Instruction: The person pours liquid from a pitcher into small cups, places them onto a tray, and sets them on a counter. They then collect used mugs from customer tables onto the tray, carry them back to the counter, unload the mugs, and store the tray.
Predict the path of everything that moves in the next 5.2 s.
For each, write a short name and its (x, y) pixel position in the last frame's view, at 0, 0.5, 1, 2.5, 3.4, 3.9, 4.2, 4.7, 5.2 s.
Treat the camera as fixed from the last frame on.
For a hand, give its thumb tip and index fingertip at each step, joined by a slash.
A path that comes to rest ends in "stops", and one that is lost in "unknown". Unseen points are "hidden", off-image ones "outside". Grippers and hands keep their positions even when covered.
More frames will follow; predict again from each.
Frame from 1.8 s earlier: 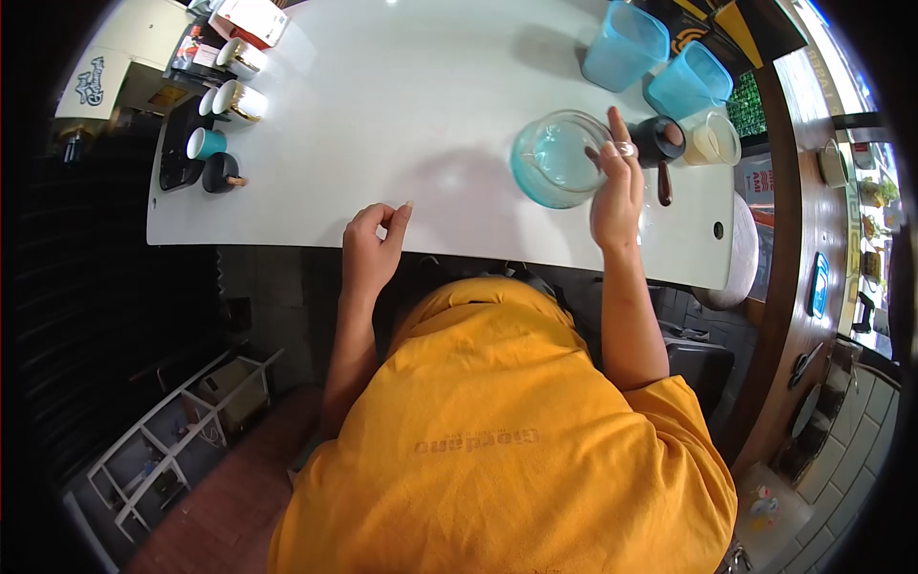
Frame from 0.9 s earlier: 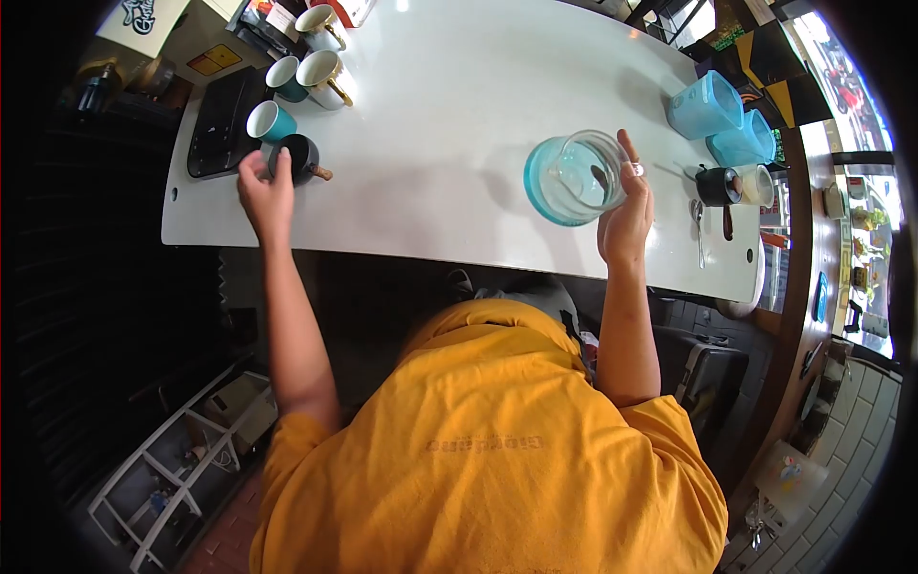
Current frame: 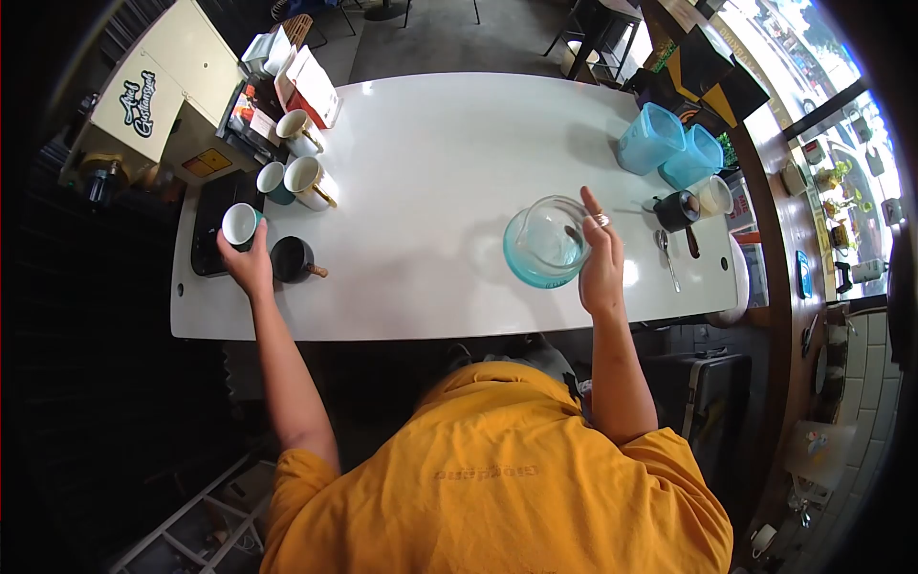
clear glass pitcher: (548, 243) (608, 232) (657, 225) (747, 198) (754, 216) stops
small teal cup with white interior: (242, 225) (354, 245) (520, 255) (662, 256) (668, 260) (673, 263) stops
left hand: (261, 219)/(223, 225) (383, 254)/(331, 223) (544, 276)/(507, 226) (671, 295)/(660, 229) (681, 295)/(665, 233) (685, 298)/(670, 236) (684, 293)/(671, 237) (681, 289)/(671, 237) (685, 294)/(679, 232)
right hand: (586, 220)/(583, 193) (647, 213)/(636, 188) (693, 209)/(682, 186) (771, 190)/(740, 138) (771, 218)/(749, 149) (772, 226)/(750, 164) (771, 230)/(753, 160) (766, 228)/(750, 168) (763, 226)/(752, 175)

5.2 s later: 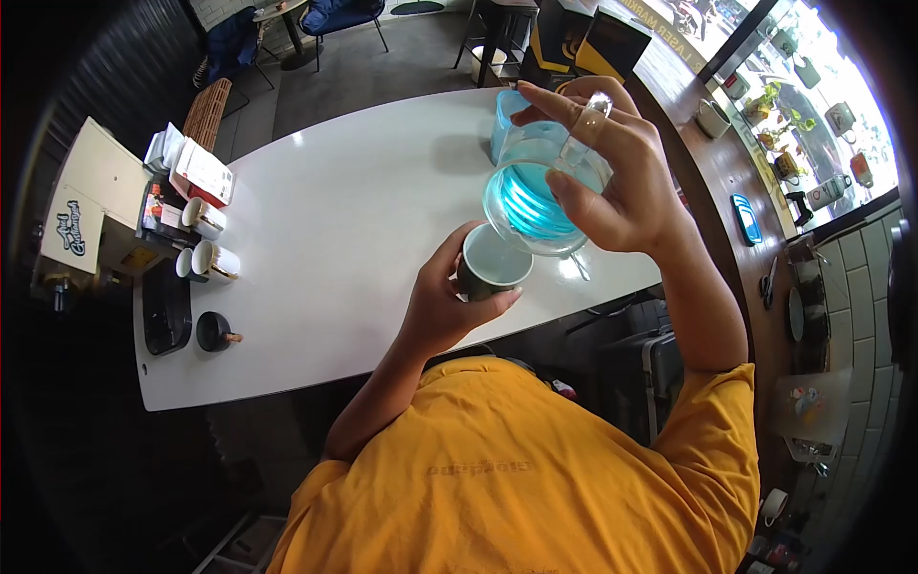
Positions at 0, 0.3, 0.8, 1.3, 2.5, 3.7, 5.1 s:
clear glass pitcher: (546, 188) (550, 189) (557, 191) (561, 195) (572, 195) (569, 226) (535, 198)
small teal cup with white interior: (495, 261) (498, 262) (502, 263) (503, 268) (513, 269) (505, 294) (486, 275)
left hand: (514, 299)/(497, 230) (519, 296)/(501, 234) (517, 303)/(502, 232) (519, 308)/(503, 235) (531, 310)/(511, 238) (524, 334)/(503, 262) (507, 310)/(482, 244)
right hand: (560, 190)/(539, 130) (565, 190)/(545, 132) (571, 194)/(549, 124) (575, 199)/(551, 133) (586, 198)/(561, 130) (583, 233)/(558, 152) (548, 201)/(521, 127)

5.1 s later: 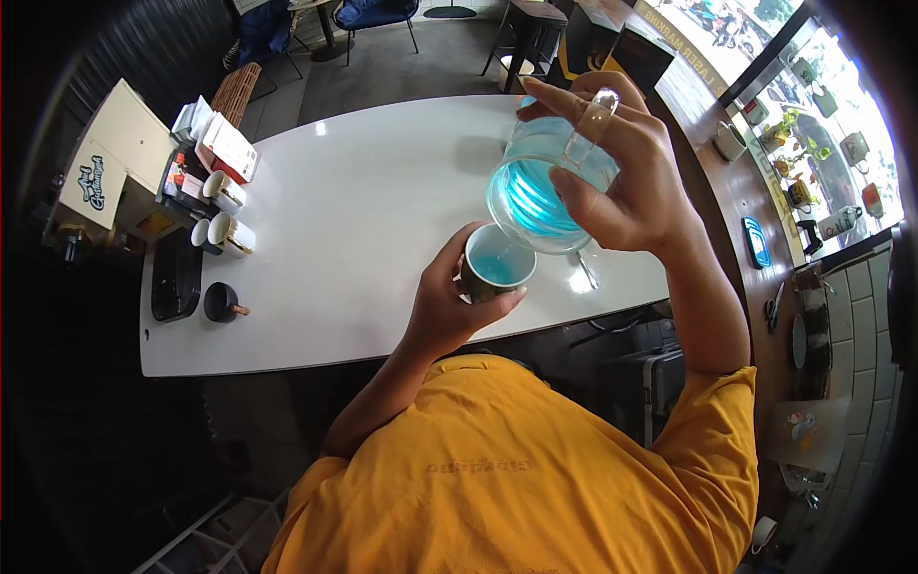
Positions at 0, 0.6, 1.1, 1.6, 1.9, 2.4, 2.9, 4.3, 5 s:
clear glass pitcher: (551, 184) (545, 180) (525, 175) (491, 159) (480, 152) (506, 152) (543, 158) (488, 187) (498, 243)
small teal cup with white interior: (498, 263) (493, 257) (476, 256) (456, 244) (453, 240) (479, 241) (509, 244) (407, 254) (355, 230)
left hand: (515, 298)/(496, 232) (509, 295)/(492, 230) (493, 293)/(476, 227) (478, 280)/(455, 215) (480, 273)/(450, 210) (507, 269)/(468, 209) (537, 269)/(493, 214) (428, 275)/(390, 233) (374, 238)/(354, 215)
right hand: (562, 186)/(542, 120) (555, 181)/(538, 116) (538, 175)/(515, 96) (506, 153)/(474, 82) (487, 152)/(468, 96) (525, 141)/(465, 64) (561, 148)/(496, 66) (516, 156)/(505, 123) (522, 222)/(515, 199)

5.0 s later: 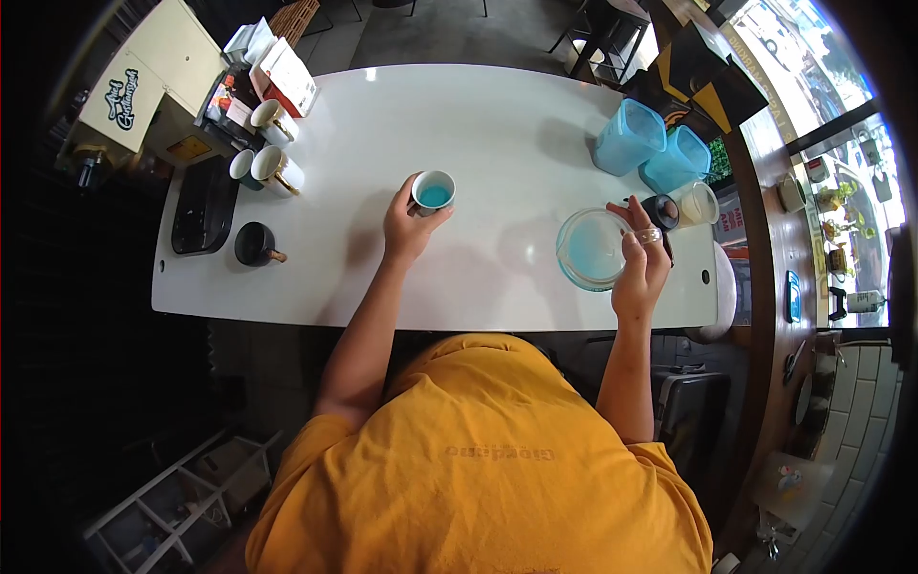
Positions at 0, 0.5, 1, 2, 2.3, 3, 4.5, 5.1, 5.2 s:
clear glass pitcher: (597, 250) (576, 235) (485, 236) (489, 249) (538, 222) (612, 108) (580, 148) (600, 159) (609, 164)
small teal cup with white interior: (245, 169) (245, 169) (245, 169) (204, 172) (195, 176) (483, 221) (517, 243) (527, 240) (527, 238)
left hand: (451, 207)/(430, 177) (397, 194)/(372, 174) (234, 191)/(221, 188) (222, 174)/(203, 166) (221, 180)/(188, 164) (513, 261)/(467, 188) (541, 292)/(505, 203) (554, 292)/(517, 202) (554, 290)/(518, 202)
right hand: (628, 237)/(622, 210) (613, 219)/(603, 195) (529, 210)/(521, 219) (528, 232)/(529, 190) (579, 200)/(567, 164) (646, 76)/(616, 31) (610, 142)/(532, 14) (603, 209)/(570, 79) (616, 216)/(573, 74)

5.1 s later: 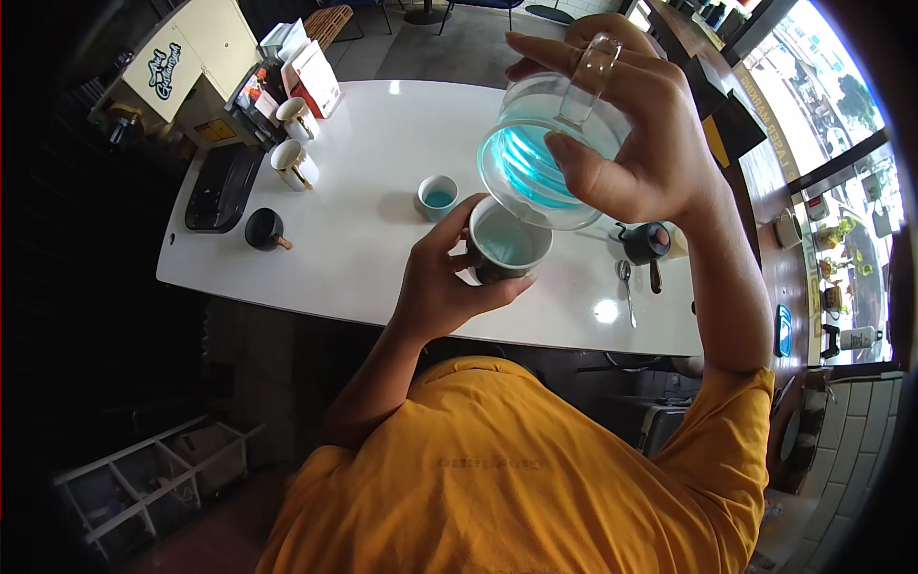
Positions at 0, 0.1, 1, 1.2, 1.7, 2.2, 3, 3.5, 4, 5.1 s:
clear glass pitcher: (552, 149) (556, 150) (577, 164) (577, 166) (572, 161) (579, 158) (593, 161) (603, 166) (602, 171) (584, 174)
small teal cup with white interior: (508, 238) (509, 237) (531, 259) (530, 254) (528, 246) (526, 238) (537, 240) stops
left hand: (526, 284)/(501, 203) (527, 283)/(502, 203) (540, 308)/(521, 218) (541, 303)/(521, 214) unknown
right hand: (547, 183)/(536, 89) (555, 186)/(535, 84) (577, 186)/(555, 81) (580, 191)/(560, 81) (578, 175)/(560, 85) (580, 174)/(563, 80) (595, 176)/(578, 73) (600, 191)/(585, 80) (599, 193)/(582, 75) (579, 194)/(564, 80)

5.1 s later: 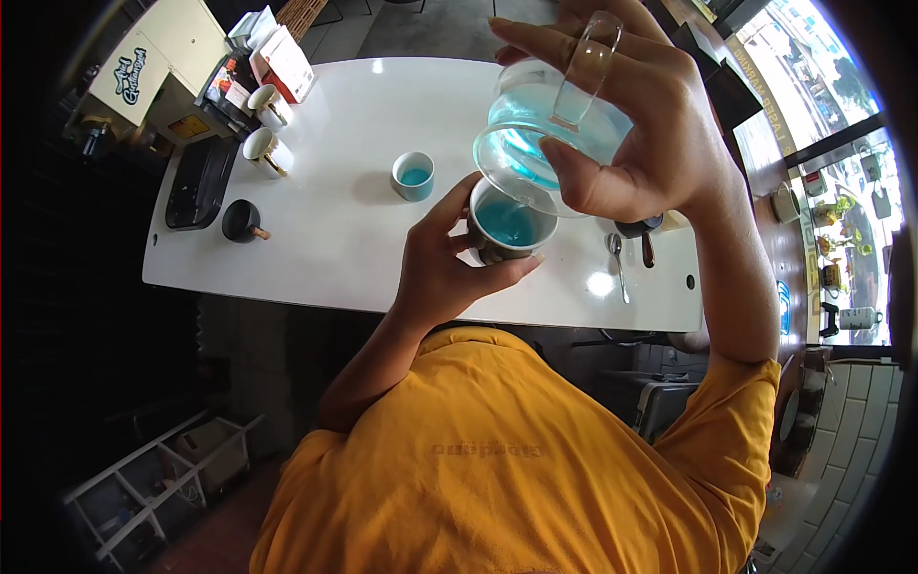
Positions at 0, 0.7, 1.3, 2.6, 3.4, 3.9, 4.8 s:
clear glass pitcher: (551, 138) (554, 137) (549, 132) (420, 137) (409, 134) (404, 135) (395, 135)
small teal cup with white interior: (512, 218) (515, 218) (505, 211) (288, 248) (291, 253) (294, 256) (286, 259)
left hand: (532, 264)/(500, 176) (535, 263)/(502, 177) (528, 258)/(495, 175) (319, 267)/(283, 230) (322, 274)/(284, 233) (326, 278)/(287, 236) (317, 280)/(281, 239)
right hand: (545, 161)/(523, 31) (556, 151)/(526, 28) (558, 150)/(523, 28) (410, 139)/(411, 93) (403, 138)/(395, 91) (401, 141)/(391, 95) (391, 141)/(379, 100)

